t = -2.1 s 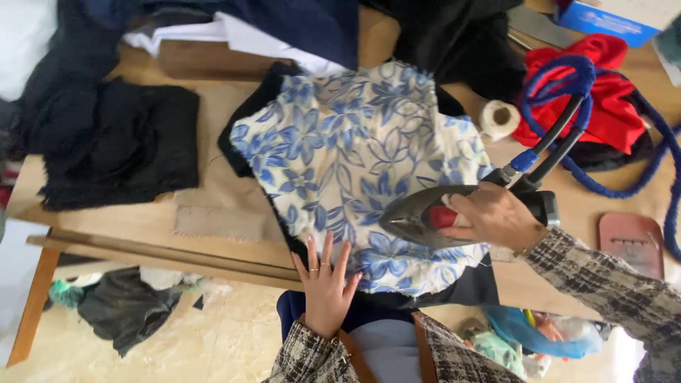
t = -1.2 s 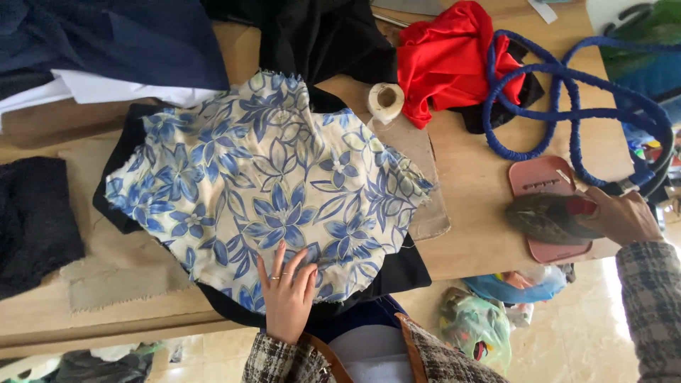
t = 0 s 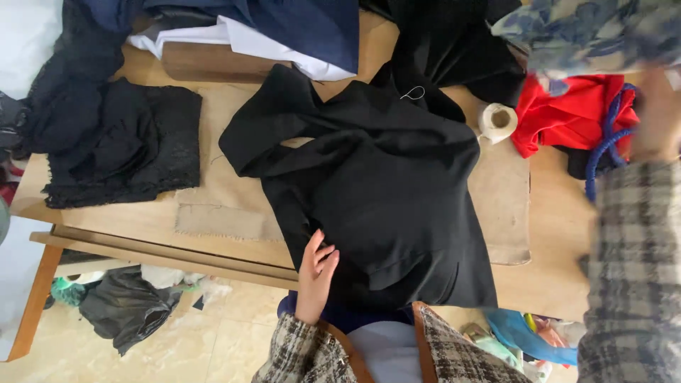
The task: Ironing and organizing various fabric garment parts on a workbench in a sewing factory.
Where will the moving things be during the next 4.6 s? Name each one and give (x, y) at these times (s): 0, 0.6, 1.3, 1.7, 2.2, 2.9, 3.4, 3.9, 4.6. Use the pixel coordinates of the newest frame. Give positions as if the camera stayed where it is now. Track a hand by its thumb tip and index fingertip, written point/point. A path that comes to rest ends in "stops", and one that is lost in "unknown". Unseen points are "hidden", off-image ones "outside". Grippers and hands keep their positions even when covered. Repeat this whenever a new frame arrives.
blue floral cloth: (580, 34) (574, 74) stops
black vest: (372, 191) (372, 191) (374, 188) (374, 185) (366, 185) stops
left hand: (335, 253)/(319, 230) (313, 217)/(283, 200) (329, 209)/(311, 205) (303, 164)/(295, 165) (306, 151)/(293, 145) (304, 194)/(296, 198) (419, 273)/(423, 227) (437, 283)/(451, 266) (451, 261)/(459, 217)
right hand: (650, 71)/(659, 27) (500, 229)/(494, 216) (478, 159)/(479, 164) (476, 143)/(478, 148) (486, 167)/(475, 160) (443, 267)/(442, 267) (480, 225)/(473, 226) (459, 165)/(463, 169) (499, 252)/(497, 244)

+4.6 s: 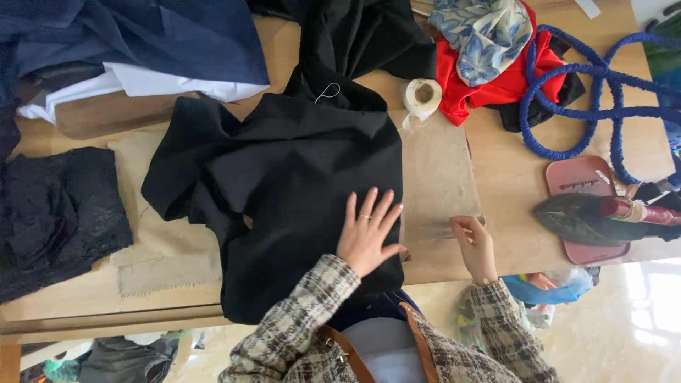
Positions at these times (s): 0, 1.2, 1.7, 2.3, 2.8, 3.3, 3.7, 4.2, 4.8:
blue floral cloth: (484, 34) (538, 30) (468, 93) (468, 93) (468, 93) (468, 93) (467, 91) (478, 85) (479, 111)
black vest: (293, 197) (293, 197) (277, 197) (256, 192) (282, 211) (236, 202) stops
left hand: (406, 251)/(402, 205) (278, 215)/(254, 208) (242, 156)/(221, 141) (291, 270)/(298, 261) (381, 297)/(388, 273) (389, 236)/(390, 198) (398, 242)/(401, 205) (454, 174)/(477, 123) (351, 34)/(368, 40)
right hand: (455, 225)/(452, 218) (653, 42)/(642, 52) (419, 156)/(421, 144) (384, 133)/(386, 141) (394, 140)/(394, 133) (453, 175)/(463, 158) (482, 132)/(491, 122) (473, 150)/(471, 141) (583, 114)/(561, 90)

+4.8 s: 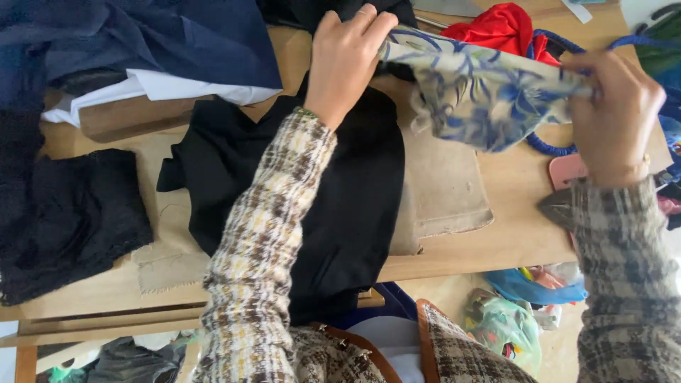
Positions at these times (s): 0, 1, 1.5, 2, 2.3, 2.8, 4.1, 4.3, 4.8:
steam iron with red handle: (562, 209) (562, 209) (600, 208) (555, 218) (418, 212) (293, 198) (296, 192) (315, 190) (392, 220)
blue floral cloth: (490, 90) (386, 170) (371, 165) stops
black vest: (319, 202) (319, 202) (319, 202) (319, 202) (319, 202) (319, 202) (253, 203) stops
left hand: (369, 26)/(385, 30) (361, 211)/(352, 180) (421, 243)/(411, 201) (318, 212)/(295, 187) (295, 219)/(275, 200) (288, 250)/(270, 232) (245, 170)/(248, 175) (241, 170)/(245, 173) (257, 174)/(246, 175)
right hand: (583, 97)/(562, 75) (403, 246)/(401, 206) (606, 206)/(623, 169) (556, 207)/(561, 181) (440, 198)/(447, 180) (325, 193)/(340, 167) (323, 178)/(344, 160) (339, 178)/(361, 159) (412, 221)/(426, 198)

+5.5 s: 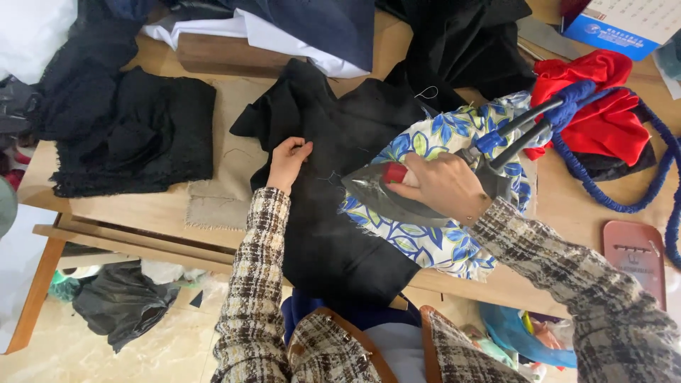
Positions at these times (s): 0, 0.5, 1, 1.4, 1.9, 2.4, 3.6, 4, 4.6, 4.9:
steam iron with red handle: (411, 191) (413, 208) (421, 194) (437, 199) (453, 222) (472, 199) (644, 273) (637, 274) stops
blue floral cloth: (447, 176) (447, 176) (447, 176) (447, 176) (447, 176) (447, 176) (567, 188) (560, 224) (583, 132) (573, 143)
black vest: (325, 181) (322, 177) (322, 178) (321, 180) (327, 175) (342, 171) (342, 171) (342, 171) (342, 171) (359, 187)
left hand: (312, 144)/(309, 145) (313, 141)/(310, 143) (312, 142)/(310, 144) (315, 145)/(309, 145) (331, 155)/(319, 140) (374, 169)/(365, 159) (500, 228)/(495, 230) (573, 326)/(568, 324) (377, 257)/(376, 253) (363, 299)/(370, 273)
right hand: (391, 187)/(414, 170) (397, 210)/(420, 193) (404, 191)/(427, 175) (422, 196)/(448, 183) (443, 225)/(464, 209) (458, 197)/(482, 182) (641, 264)/(674, 256) (577, 283)/(559, 264) (544, 183)/(530, 176) (489, 157)/(473, 159)

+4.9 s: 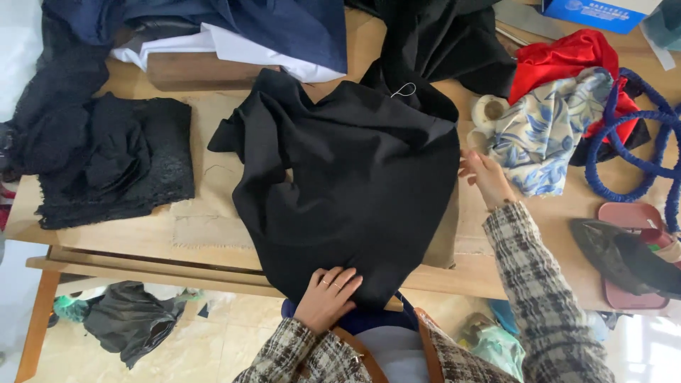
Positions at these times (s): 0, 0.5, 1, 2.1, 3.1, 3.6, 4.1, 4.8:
black vest: (346, 191) (340, 177) (331, 164) (285, 187) (261, 212) (175, 138) (328, 170) (329, 177)
left hand: (356, 305)/(360, 279) (302, 264)/(301, 257) (261, 216)/(249, 205) (143, 287)/(156, 257) (237, 292)/(248, 262) (38, 260)/(47, 192) (362, 273)/(390, 261) (377, 286)/(378, 269)
right hand: (471, 153)/(456, 155) (477, 111)/(478, 120) (463, 141)/(459, 141) (415, 149)/(404, 159) (340, 197)/(316, 184) outside (485, 69)/(443, 81) (471, 226)/(460, 222)

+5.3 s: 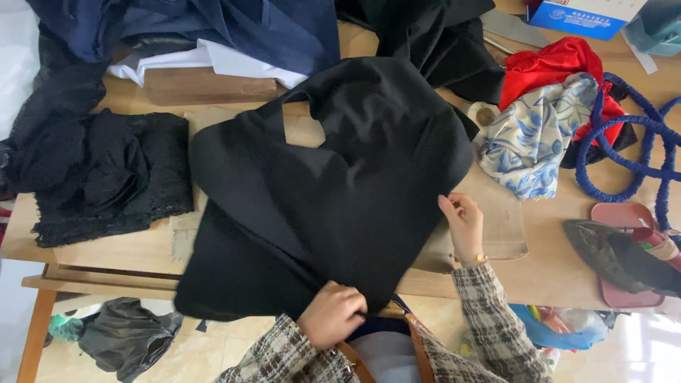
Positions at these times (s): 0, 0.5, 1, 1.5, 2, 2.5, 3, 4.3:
black vest: (330, 191) (356, 206) (358, 217) (356, 226) (357, 220) (361, 215) (352, 212) (352, 212)
left hand: (361, 316)/(361, 313) (361, 201)/(361, 193) (338, 252)/(326, 255) (334, 225)/(307, 211) (319, 178)/(306, 154) (333, 161)/(325, 159) (381, 253)/(378, 213) (396, 257)/(377, 223)
right hand: (445, 198)/(444, 202) (482, 245)/(473, 243) (479, 267)/(474, 262) (474, 224)/(472, 212) (472, 184)/(477, 177) (470, 185)/(480, 171) (428, 224)/(432, 197) (418, 254)/(418, 226)

